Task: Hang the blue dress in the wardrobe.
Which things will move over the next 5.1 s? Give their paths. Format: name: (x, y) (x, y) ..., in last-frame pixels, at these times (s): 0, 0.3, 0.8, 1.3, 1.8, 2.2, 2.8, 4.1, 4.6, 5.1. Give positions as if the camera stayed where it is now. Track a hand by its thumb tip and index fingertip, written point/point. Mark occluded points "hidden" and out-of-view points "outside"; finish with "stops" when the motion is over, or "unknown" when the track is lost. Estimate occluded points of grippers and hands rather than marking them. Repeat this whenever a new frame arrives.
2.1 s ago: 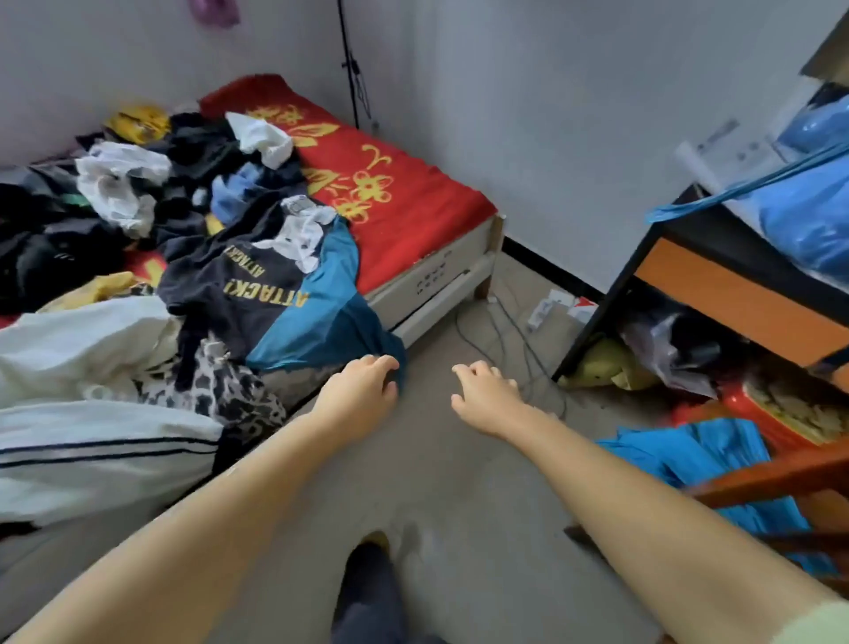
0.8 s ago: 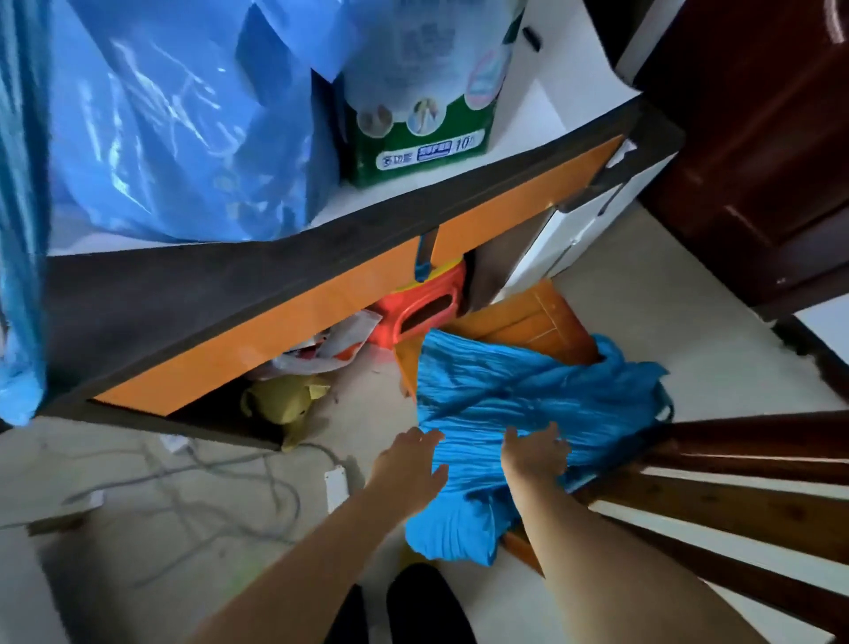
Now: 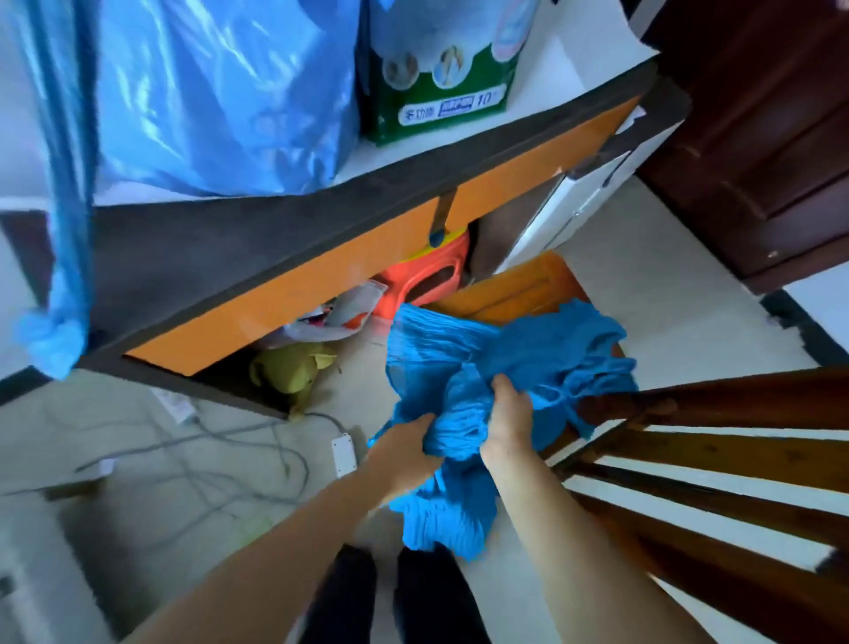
blue dress: (484, 398) (365, 520) outside hidden hidden hidden hidden hidden hidden hidden
left hand: (439, 448)/(446, 421) (316, 397)/(357, 403) outside unknown
right hand: (487, 378)/(484, 369) (371, 510)/(382, 517) (316, 624)/(295, 612) unknown

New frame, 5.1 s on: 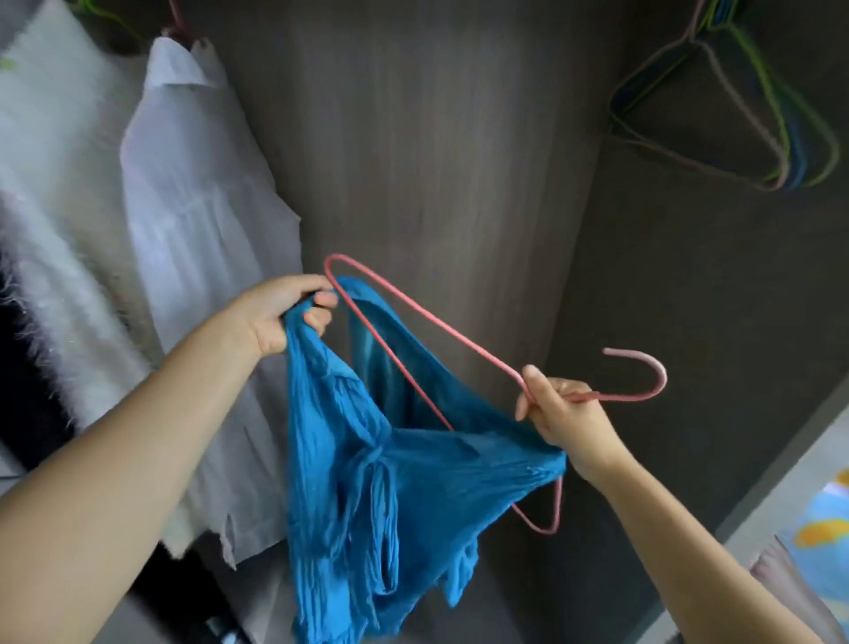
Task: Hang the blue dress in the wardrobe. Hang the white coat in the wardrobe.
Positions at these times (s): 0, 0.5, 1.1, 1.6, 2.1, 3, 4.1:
blue dress: (398, 491) (474, 543) (493, 485) (425, 346) (352, 342) (343, 407) (343, 407)
pink hanger: (484, 392) (515, 427) (479, 329) (351, 93) (172, 2) hidden hidden
left hand: (337, 289)/(328, 292) (385, 347)/(399, 336) (387, 280)/(378, 293) (430, 260)/(390, 213) (281, 266)/(261, 203) (641, 479)/(679, 431) outside
right hand: (520, 363)/(516, 419) (515, 370)/(510, 407) (582, 366)/(563, 371) (446, 136)/(431, 152) (262, 71)/(235, 49) (692, 470)/(674, 468) unknown

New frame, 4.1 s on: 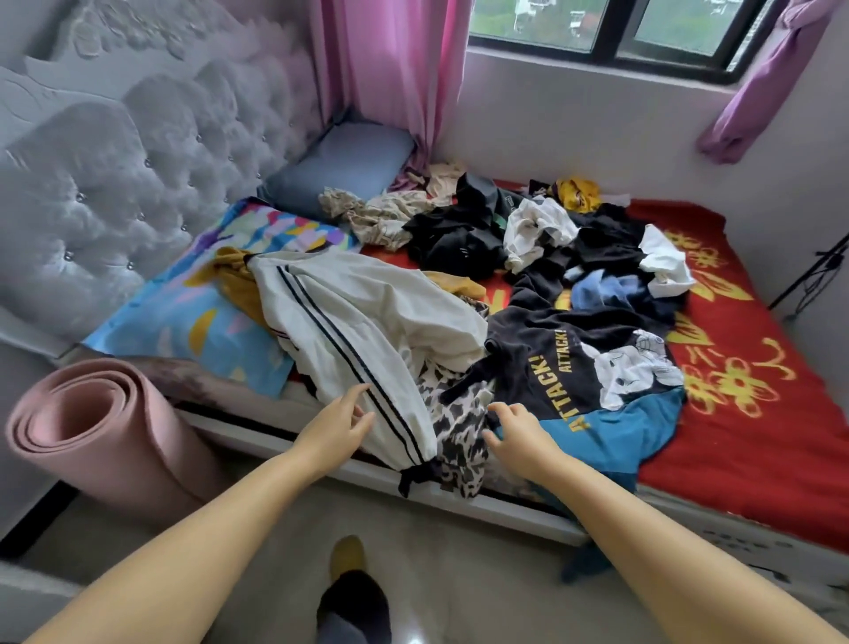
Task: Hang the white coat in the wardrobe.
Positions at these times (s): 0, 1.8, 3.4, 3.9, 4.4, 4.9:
white coat with navy stripes: (365, 332) (368, 296) outside hidden hidden hidden
left hand: (374, 409)/(369, 378) (330, 247)/(341, 255) unknown
right hand: (481, 425)/(488, 401) (343, 223)/(347, 218) unknown

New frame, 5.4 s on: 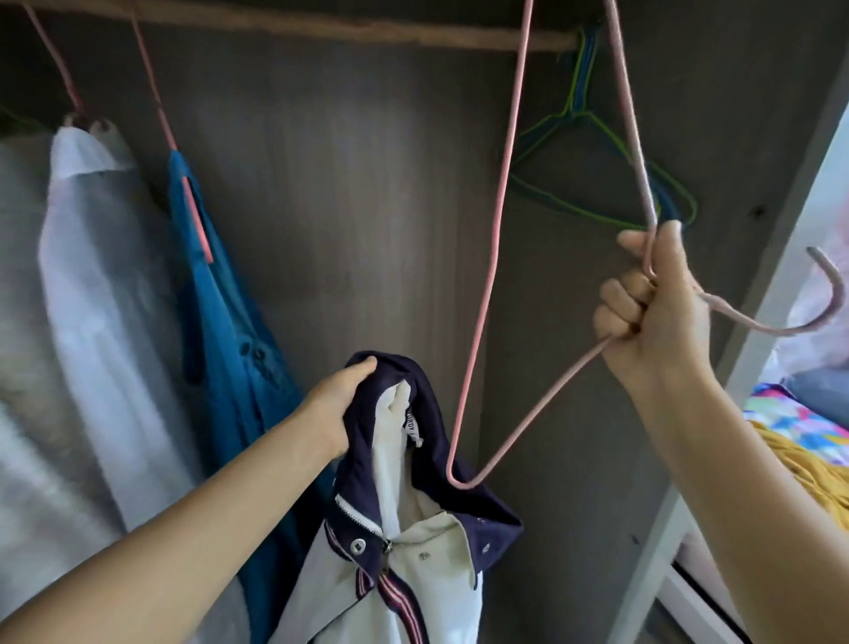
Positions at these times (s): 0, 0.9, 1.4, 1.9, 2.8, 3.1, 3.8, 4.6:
white coat with navy stripes: (398, 544) (351, 591) (409, 610) (422, 639) (379, 414) (329, 345) (293, 330) (283, 379)
pale pink hanger: (570, 266) (436, 435) (459, 516) (480, 589) (386, 287) (316, 158) (265, 129) (250, 122)
left hand: (383, 360)/(395, 379) (368, 312)/(385, 348) (375, 396)/(363, 417) (426, 435)/(402, 469) (401, 386)/(358, 412) (353, 247)/(311, 170) (261, 201)/(253, 152) (438, 361)/(450, 320)
right hand: (661, 222)/(614, 243) (479, 489)/(446, 549) unknown

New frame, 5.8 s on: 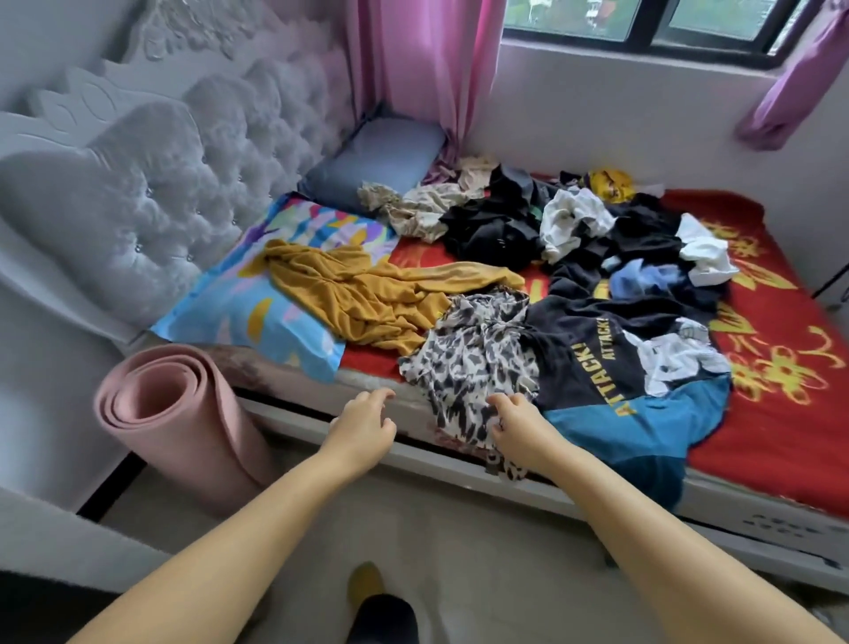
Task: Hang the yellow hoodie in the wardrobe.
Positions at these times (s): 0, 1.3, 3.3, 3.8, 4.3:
yellow hoodie: (371, 292) (353, 296) hidden outside hidden
left hand: (386, 417)/(392, 391) (329, 292)/(313, 292) unknown
right hand: (489, 418)/(485, 392) (382, 297)/(383, 280) unknown

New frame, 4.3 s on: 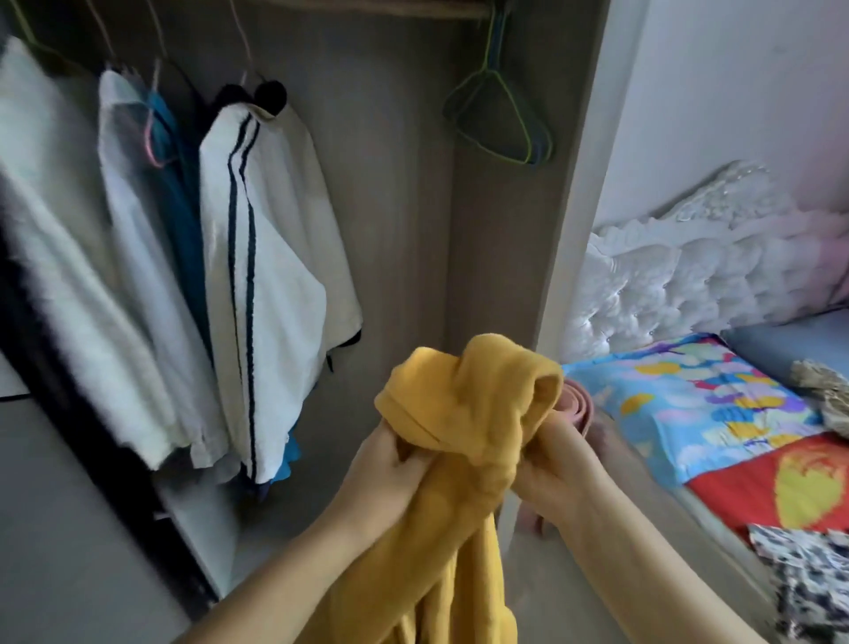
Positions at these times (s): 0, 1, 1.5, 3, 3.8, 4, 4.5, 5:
yellow hoodie: (444, 491) (518, 433) (504, 428) (381, 287) (359, 300) (356, 295) (353, 329) (357, 318)
green hanger: (491, 113) (491, 113) (491, 113) (491, 122) (480, 108) (470, 95) (443, 195) (383, 293)
left hand: (443, 433)/(444, 421) (488, 554)/(447, 515) (474, 450)/(466, 480) (366, 223)/(372, 237) (346, 233)/(350, 250) (346, 228)/(350, 243) (343, 260)/(349, 268) (337, 215)/(336, 219)
right hand: (489, 378)/(477, 389) (540, 236)/(513, 257) (564, 251)/(535, 276) (508, 80)/(510, 77) (494, 81)/(498, 74) (478, 59)/(486, 56) (473, 176)/(447, 181) (390, 295)/(375, 321)

